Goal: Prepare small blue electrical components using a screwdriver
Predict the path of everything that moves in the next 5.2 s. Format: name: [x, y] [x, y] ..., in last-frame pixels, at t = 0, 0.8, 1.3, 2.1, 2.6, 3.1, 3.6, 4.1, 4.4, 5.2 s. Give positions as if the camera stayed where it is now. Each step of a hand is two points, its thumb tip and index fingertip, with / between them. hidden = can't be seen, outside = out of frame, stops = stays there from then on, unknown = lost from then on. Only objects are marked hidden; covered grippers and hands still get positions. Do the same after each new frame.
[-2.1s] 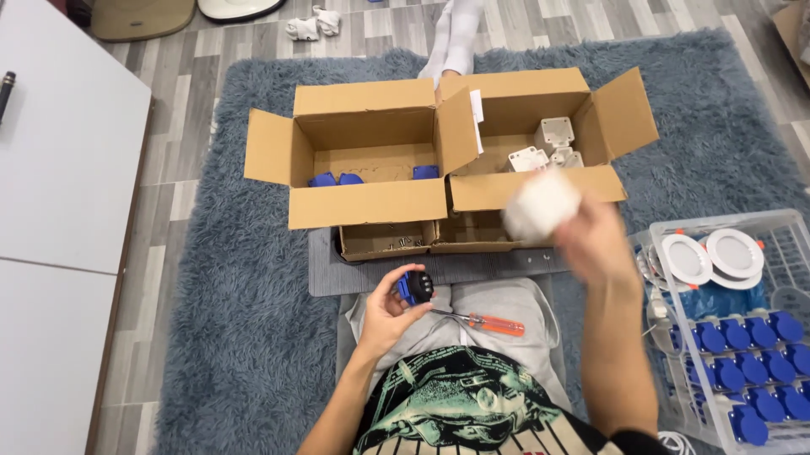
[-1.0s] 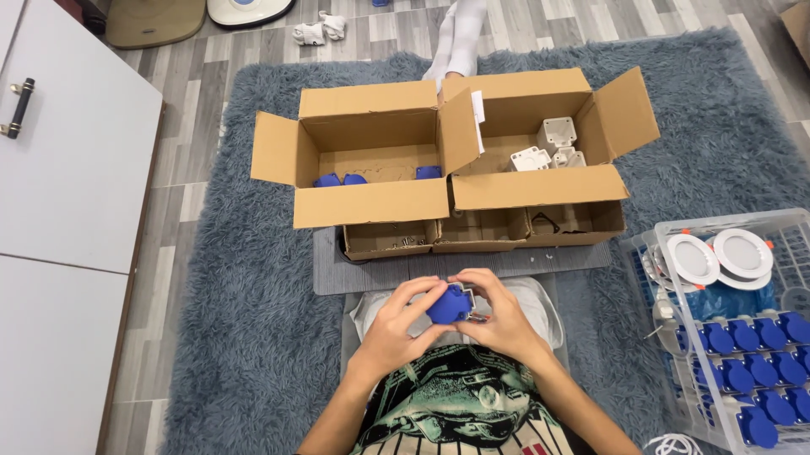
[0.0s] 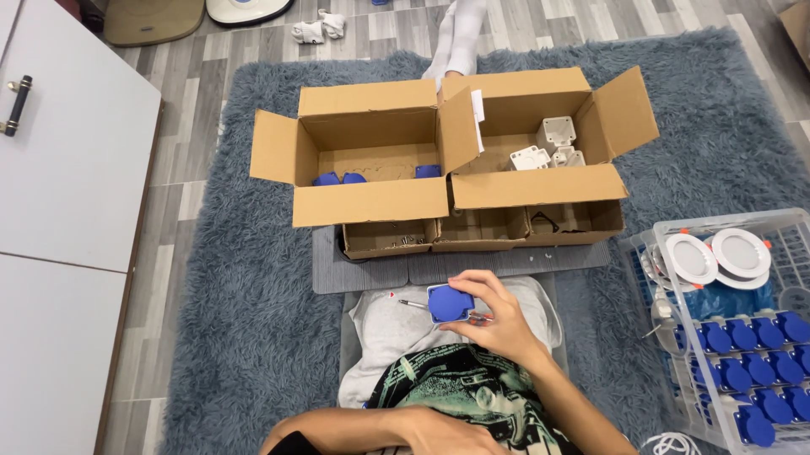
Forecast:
blue socket with flip lid: [448, 303] [456, 300] [461, 303] [419, 297] [419, 302] [420, 303] [418, 300] [410, 293] [406, 291] [415, 293]
white socket housing: [454, 310] [459, 307] [463, 302] [438, 287] [440, 299] [443, 303] [442, 301] [434, 292] [427, 289] [424, 278]
small white cap: hidden hidden hidden hidden hidden hidden hidden [453, 275] [438, 289] [446, 290]
left hand: outside outside [439, 321]/[429, 276] [427, 294]/[428, 270] [432, 300]/[435, 278] [432, 295]/[440, 282] [429, 294]/[437, 281] [420, 281]/[429, 270] [416, 280]/[424, 267] [434, 297]/[425, 268]
right hand: [444, 330]/[452, 284] [448, 328]/[460, 280] [453, 331]/[461, 289] [459, 237]/[462, 224] [449, 221]/[462, 226] [435, 222]/[452, 212] [459, 228]/[453, 207] [452, 284]/[453, 273] [445, 300]/[437, 290] [446, 293]/[445, 284]

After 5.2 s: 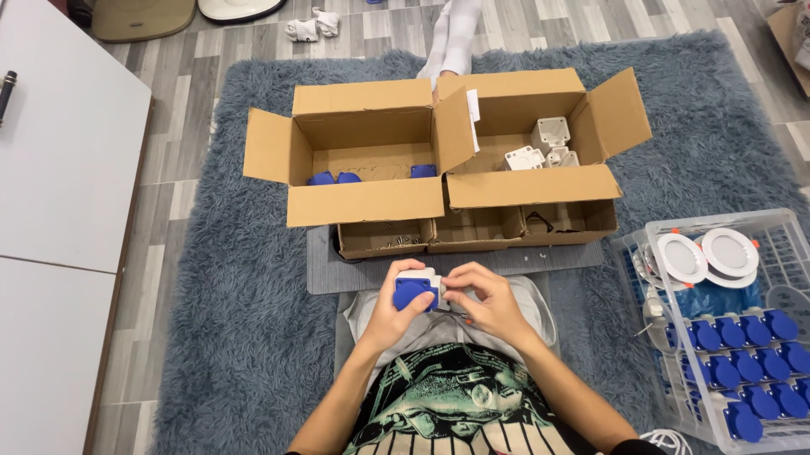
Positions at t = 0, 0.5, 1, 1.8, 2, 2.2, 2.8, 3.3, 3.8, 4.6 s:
blue socket with flip lid: [414, 294] [442, 315] [420, 298] [421, 271] [420, 271] [419, 271] [420, 271] [425, 273] stops
white socket housing: [423, 279] [437, 294] [423, 281] [422, 278] [421, 278] [421, 279] [420, 280] [425, 284] stops
orange-handled screwdriver: [466, 318] hidden hidden [472, 313] [479, 312] [506, 282] [429, 223] [433, 226] [470, 218] [487, 214]
left hand: [432, 298]/[423, 269] [463, 321]/[440, 279] [443, 308]/[429, 272] [438, 287]/[418, 256] [438, 284]/[416, 255] [439, 286]/[416, 256] [436, 293]/[409, 256] [440, 294]/[421, 256] [401, 264]/[380, 236] [386, 237]/[391, 230]
right hand: [444, 294]/[443, 285] [457, 278]/[443, 292] [456, 303]/[457, 315] [486, 326]/[479, 311] [496, 324]/[491, 307] [520, 296]/[542, 266] [431, 235]/[448, 210] [435, 229]/[443, 199] [484, 214]/[514, 179] [517, 207]/[552, 173]

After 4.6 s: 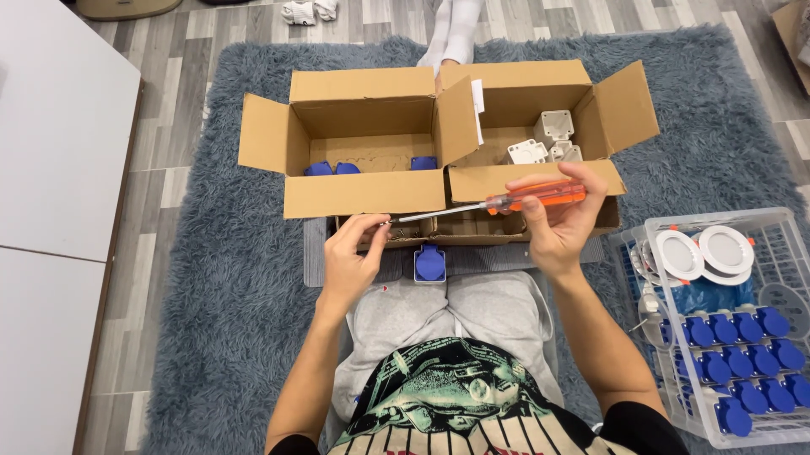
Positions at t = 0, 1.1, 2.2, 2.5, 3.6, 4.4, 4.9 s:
orange-handled screwdriver: [494, 205] [500, 211] [492, 197] [467, 209] [450, 215] stops
small metal screw: [389, 224] [392, 234] [444, 235] [440, 242] [433, 248] hidden hidden
left hand: [386, 226]/[391, 218] [387, 237]/[397, 233] [449, 281]/[429, 246] stops
right hand: [523, 199]/[561, 164] [532, 206]/[567, 168] [500, 189]/[526, 142] [466, 205]/[483, 153] [455, 218]/[434, 172] [442, 221]/[430, 176] [458, 222]/[418, 187]

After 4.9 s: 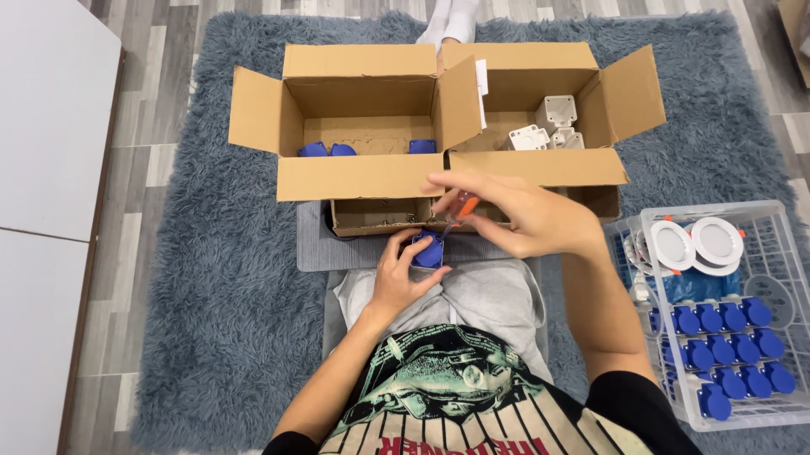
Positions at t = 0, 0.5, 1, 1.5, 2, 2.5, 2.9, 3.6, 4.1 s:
right hand: [468, 214]/[429, 177] [441, 215]/[426, 163] [441, 211]/[432, 168] [467, 214]/[429, 175] [428, 209]/[426, 162] [451, 217]/[434, 173] [452, 221]/[427, 187] [452, 220]/[449, 166] [474, 208]/[504, 167]

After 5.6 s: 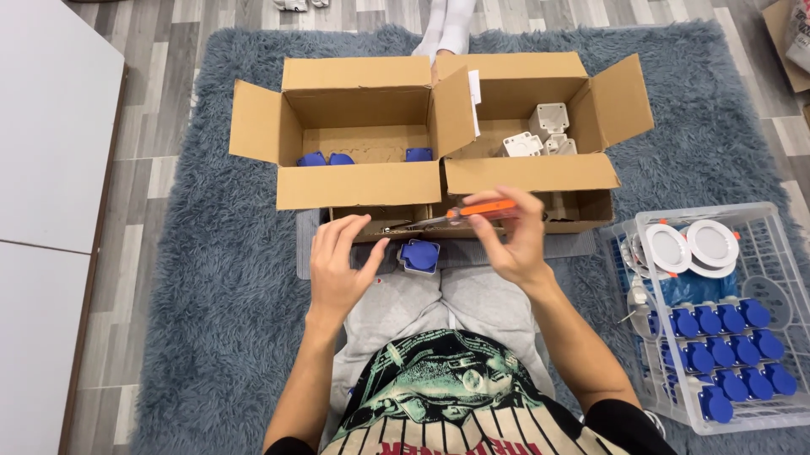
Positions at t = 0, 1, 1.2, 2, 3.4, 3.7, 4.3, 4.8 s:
orange-handled screwdriver: [456, 215] [493, 217] [497, 216] [484, 219] [482, 206] [463, 211] [454, 212] [449, 214]
small metal screw: [386, 230] [387, 240] [385, 239] [375, 239] [437, 241] [436, 243] [436, 246] hidden
left hand: [385, 239]/[370, 216] [380, 243]/[379, 241] [376, 243]/[374, 240] [368, 243]/[362, 240] [436, 272]/[425, 247] stops
right hand: [472, 215]/[496, 181] [531, 211]/[569, 181] [536, 209]/[574, 179] [521, 216]/[557, 188] [494, 201]/[522, 154] [470, 213]/[479, 169] [433, 214]/[438, 167] [445, 218]/[435, 176]

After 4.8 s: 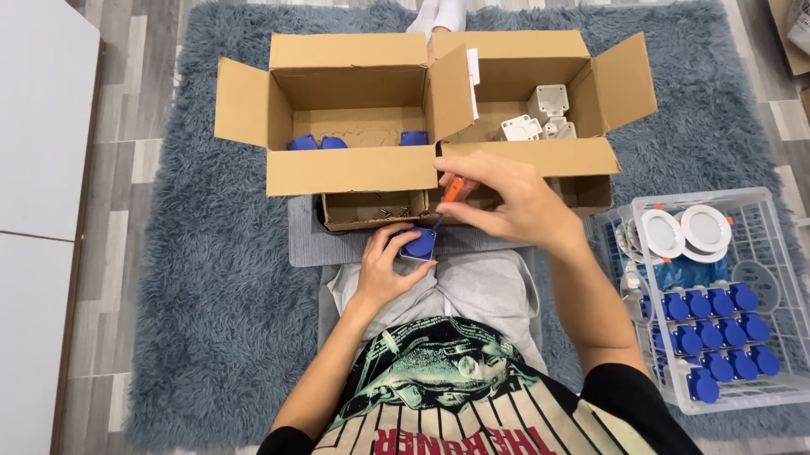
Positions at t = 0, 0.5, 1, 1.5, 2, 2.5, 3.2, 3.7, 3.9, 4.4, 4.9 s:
orange-handled screwdriver: [449, 198] [449, 204] [447, 201] [453, 198] [446, 203] [450, 210] [461, 190] [433, 195] [432, 198] [480, 194] [488, 197]
left hand: [431, 260]/[421, 233] [431, 259]/[420, 233] [431, 260]/[419, 233] [430, 259]/[418, 231] [429, 258]/[417, 231] [430, 259]/[419, 232] [429, 260]/[419, 233] [429, 259]/[405, 234] [435, 263]/[406, 237] [389, 228]/[371, 198] [372, 217]/[379, 209]
right hand: [444, 203]/[435, 158] [459, 208]/[427, 167] [423, 206]/[425, 151] [432, 193]/[431, 161] [441, 209]/[423, 170] [455, 216]/[427, 184] [478, 187]/[512, 138] [435, 197]/[445, 171] [437, 199]/[448, 173] [513, 189]/[543, 164] [525, 191]/[555, 167]

